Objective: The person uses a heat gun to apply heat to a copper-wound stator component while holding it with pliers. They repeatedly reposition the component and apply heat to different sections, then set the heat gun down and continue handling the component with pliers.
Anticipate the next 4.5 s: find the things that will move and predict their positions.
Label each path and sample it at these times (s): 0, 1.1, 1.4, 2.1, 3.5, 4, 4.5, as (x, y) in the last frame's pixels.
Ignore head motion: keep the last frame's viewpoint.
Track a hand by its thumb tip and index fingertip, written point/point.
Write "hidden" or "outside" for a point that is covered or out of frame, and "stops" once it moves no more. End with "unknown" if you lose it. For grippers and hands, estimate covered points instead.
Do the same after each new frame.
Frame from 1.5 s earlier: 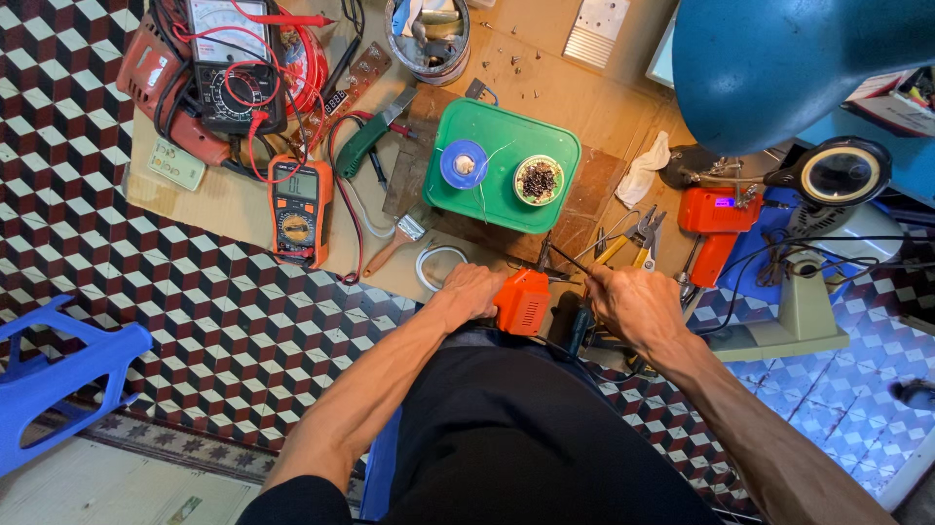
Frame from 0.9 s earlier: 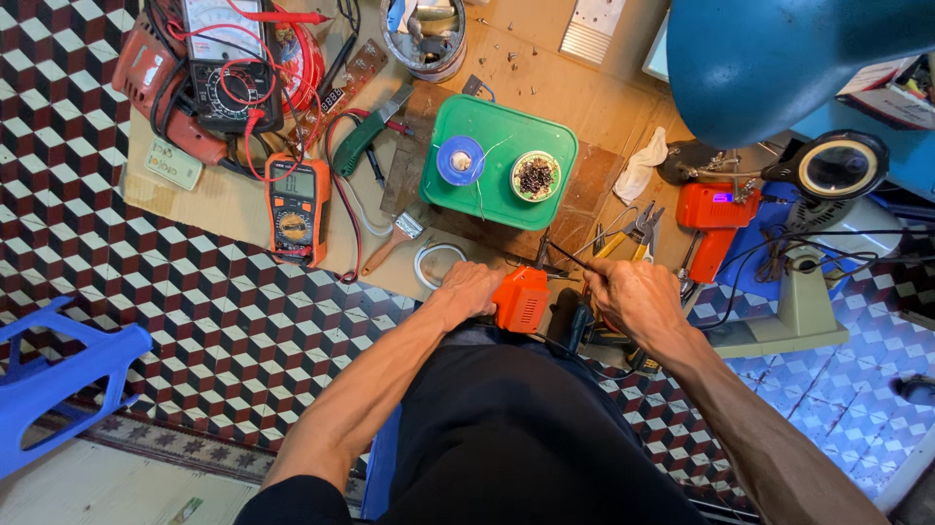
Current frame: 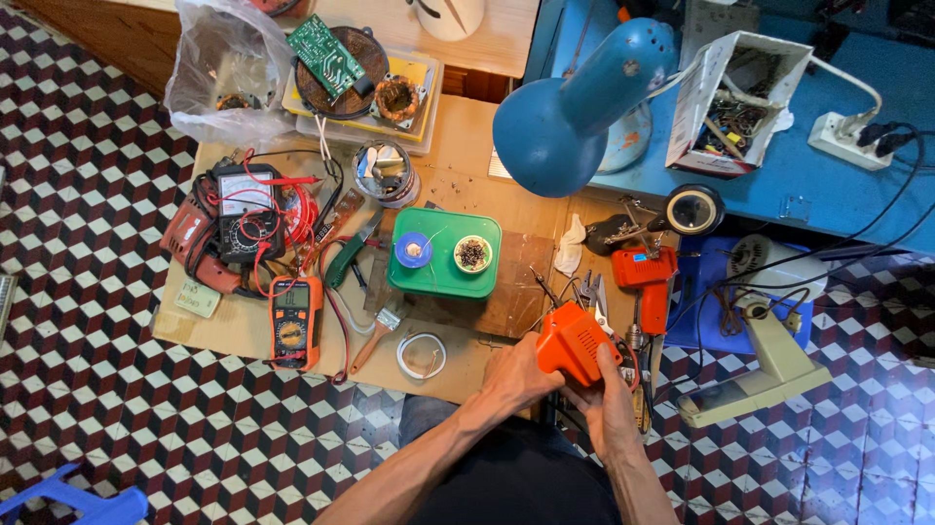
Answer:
orange soldering gun with vent slots: (576, 344) (831, 191) (803, 172) (799, 188) stops
short white cable: (421, 356) (421, 356) (421, 356) (421, 356) (419, 347) (423, 353) (358, 305)
left hand: (561, 373)/(541, 350) (594, 377)/(565, 323) (559, 369)/(529, 325) (437, 340)/(444, 331) (373, 357)/(377, 348) (427, 348)/(434, 359) (372, 354)/(386, 342)
right hand: (607, 354)/(586, 343) (886, 190)/(852, 201) (858, 164)/(839, 170) (757, 306)/(780, 295) (436, 360)/(446, 370) (450, 371)/(445, 371) (423, 340)/(412, 339)

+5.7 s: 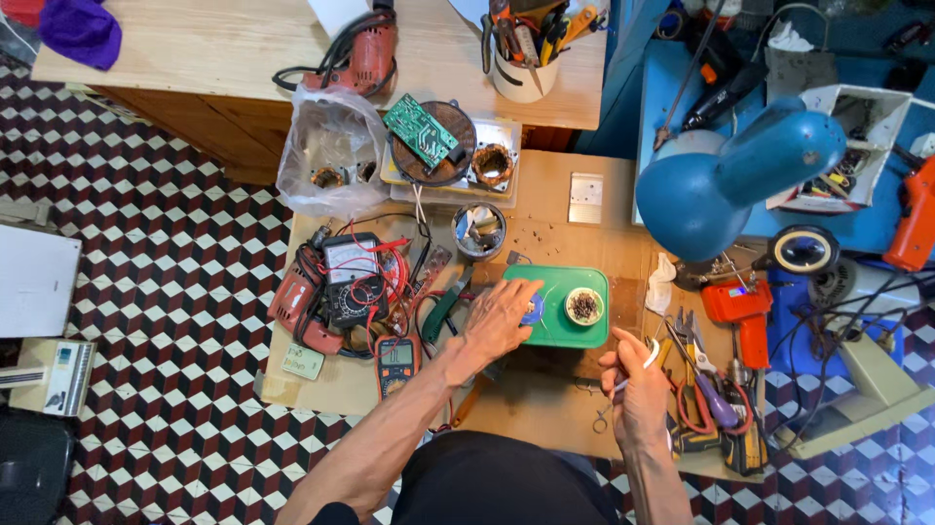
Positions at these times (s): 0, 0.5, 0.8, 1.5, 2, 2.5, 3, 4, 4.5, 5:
short white cable: (643, 367) (647, 314) (641, 302) (635, 297) (627, 306) (627, 293) (647, 284) (686, 338) (594, 383) (605, 418)
blue solder spool: (530, 308) (551, 216) (562, 221) (571, 236) stops
copper-wound stator: (492, 165) (492, 165) (492, 165) (490, 148) (518, 187) (542, 279) (546, 290) (552, 299) stops
small round flux tin: (583, 306) (583, 306) (583, 306) (583, 306) (583, 306) (583, 306) (586, 300) (610, 318) stops
left hand: (528, 329)/(538, 287) (558, 218)/(552, 192) (570, 227)/(563, 192) (509, 164)/(467, 125) (534, 209)/(495, 151) (560, 302)/(522, 247) (570, 312)/(518, 258) (537, 314)/(533, 299) (615, 398)/(624, 412) (593, 388)/(608, 391)
right hand: (628, 347)/(616, 333) (649, 320)/(640, 311) (649, 313)/(638, 308) (642, 308)/(630, 306) (642, 310)/(631, 306) (629, 301)/(627, 283) (573, 311)/(608, 287) (639, 322)/(647, 309) (611, 415)/(647, 379) (626, 361)/(599, 360)

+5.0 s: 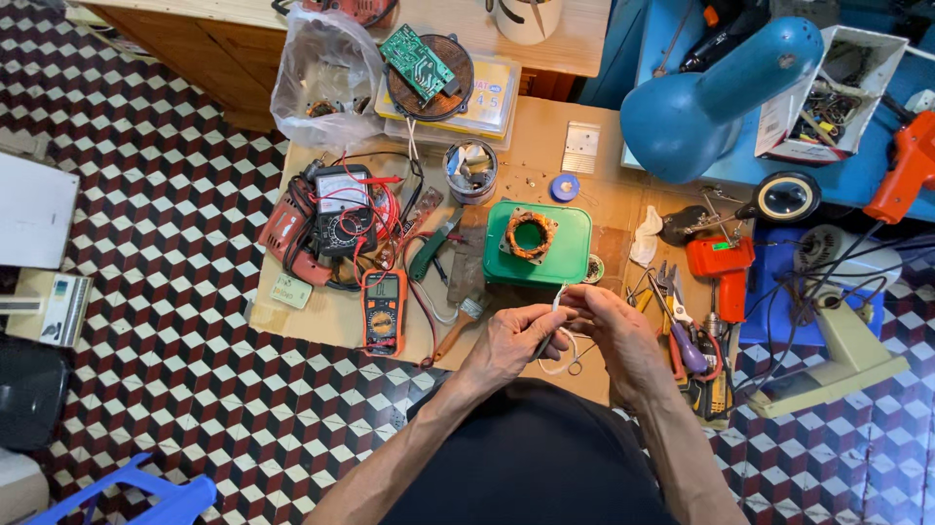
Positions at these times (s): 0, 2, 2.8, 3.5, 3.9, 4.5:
short white cable: (560, 335) (550, 307) (501, 274) (506, 260) stops
left hand: (557, 315)/(574, 323) (535, 292)/(538, 290) (494, 234)/(495, 237) (521, 226)/(524, 230) (524, 227)/(526, 229) (507, 229)/(517, 228)

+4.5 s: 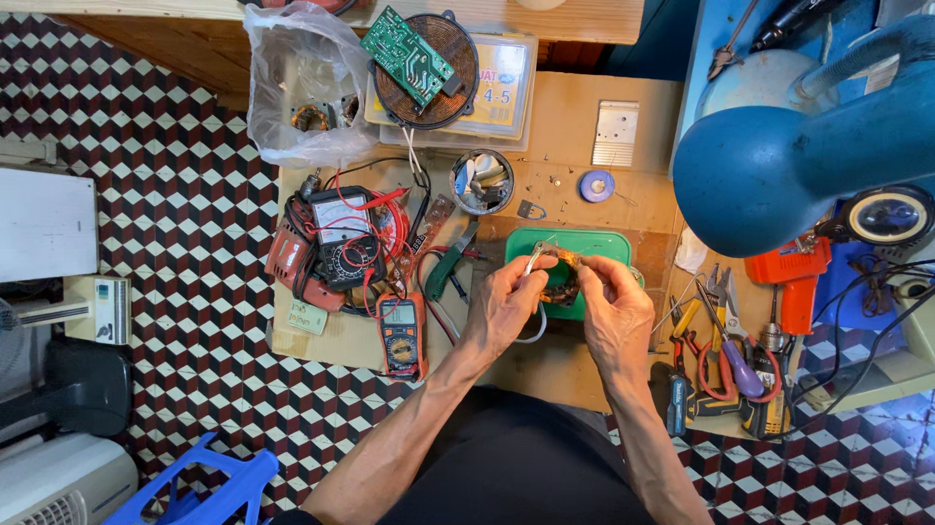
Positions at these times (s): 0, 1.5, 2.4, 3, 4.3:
short white cable: (535, 309) (522, 362) (534, 308) (536, 317) (484, 273)
left hand: (542, 273)/(553, 264) (542, 307)/(548, 294) (493, 242)/(501, 249) (503, 254)/(513, 259) (508, 253)/(526, 257)
right hand: (583, 272)/(581, 263) (565, 305)/(568, 295) (608, 241)/(608, 233) (592, 276)/(592, 267) (587, 287)/(591, 266)

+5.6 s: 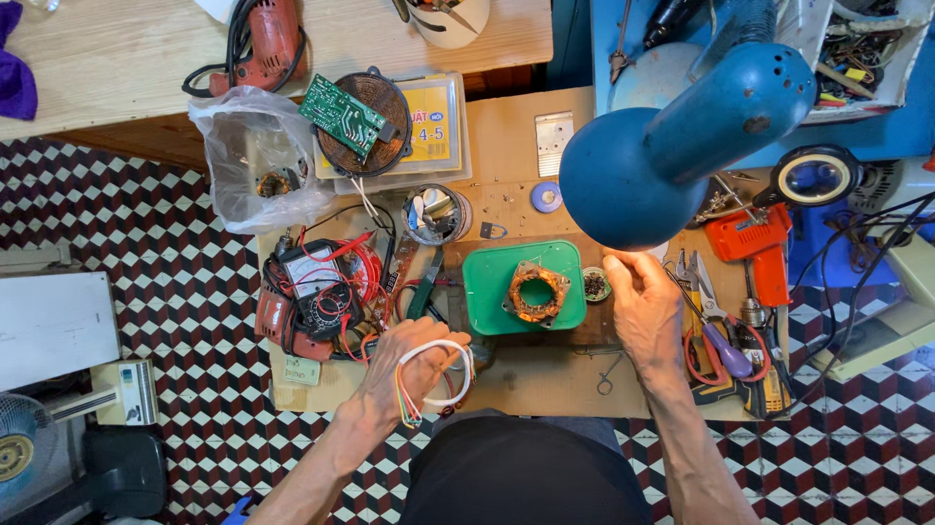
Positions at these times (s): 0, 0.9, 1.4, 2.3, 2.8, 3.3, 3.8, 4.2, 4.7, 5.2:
short white cable: (438, 365) (435, 368) (447, 359) (486, 398) stops
left hand: (456, 360)/(462, 343) (379, 305)/(410, 306) (387, 270)/(414, 265) (505, 287)/(488, 260) (508, 273)/(507, 262) (505, 268)/(506, 260) (526, 286)/(518, 266) (533, 289)/(529, 271) (533, 283)/(530, 277) (530, 280)/(528, 276)
right hand: (610, 261)/(606, 253) (493, 375)/(483, 362) (487, 451)/(502, 457) (614, 290)/(614, 279) (548, 241)/(572, 264) (540, 251)/(545, 262) (551, 266)/(556, 278) (562, 279)/(557, 284) (568, 279)/(555, 276) (545, 298)/(545, 279)

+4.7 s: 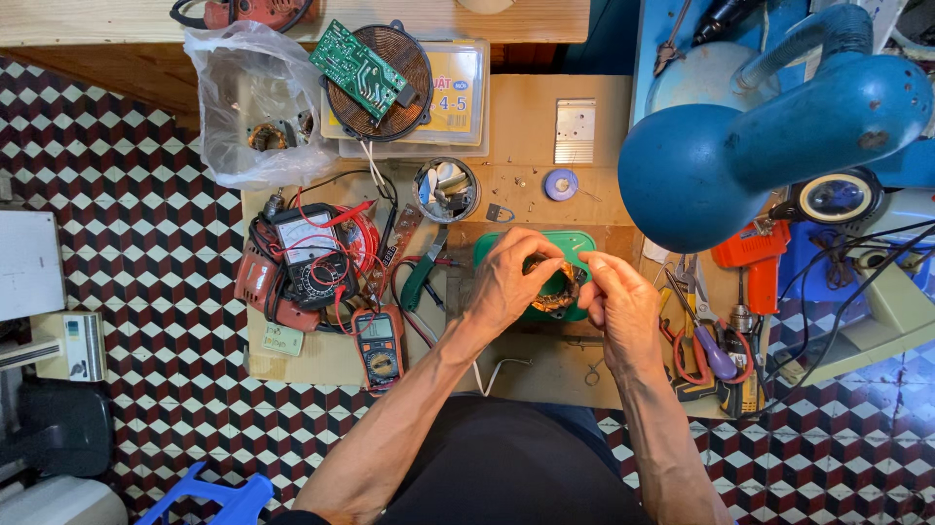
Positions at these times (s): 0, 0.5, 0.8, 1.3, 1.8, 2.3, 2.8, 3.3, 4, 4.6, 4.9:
left hand: (558, 264)/(554, 257) (553, 260)/(549, 255) (555, 262)/(551, 257) (546, 253)/(545, 251) (549, 271)/(552, 258) (557, 273)/(556, 263) (561, 270)/(558, 262) (569, 278)/(568, 267) (568, 275)/(568, 265) (573, 279)/(571, 270) (574, 283)/(574, 270)
right hand: (595, 263)/(579, 258) (569, 281)/(567, 260) (564, 277)/(562, 271) (577, 275)/(571, 278) (565, 277)/(563, 277) (615, 271)/(609, 263) (591, 272)/(588, 269) (600, 278)/(596, 275) (606, 281)/(598, 279) (590, 288)/(596, 279) (585, 285)/(584, 281)

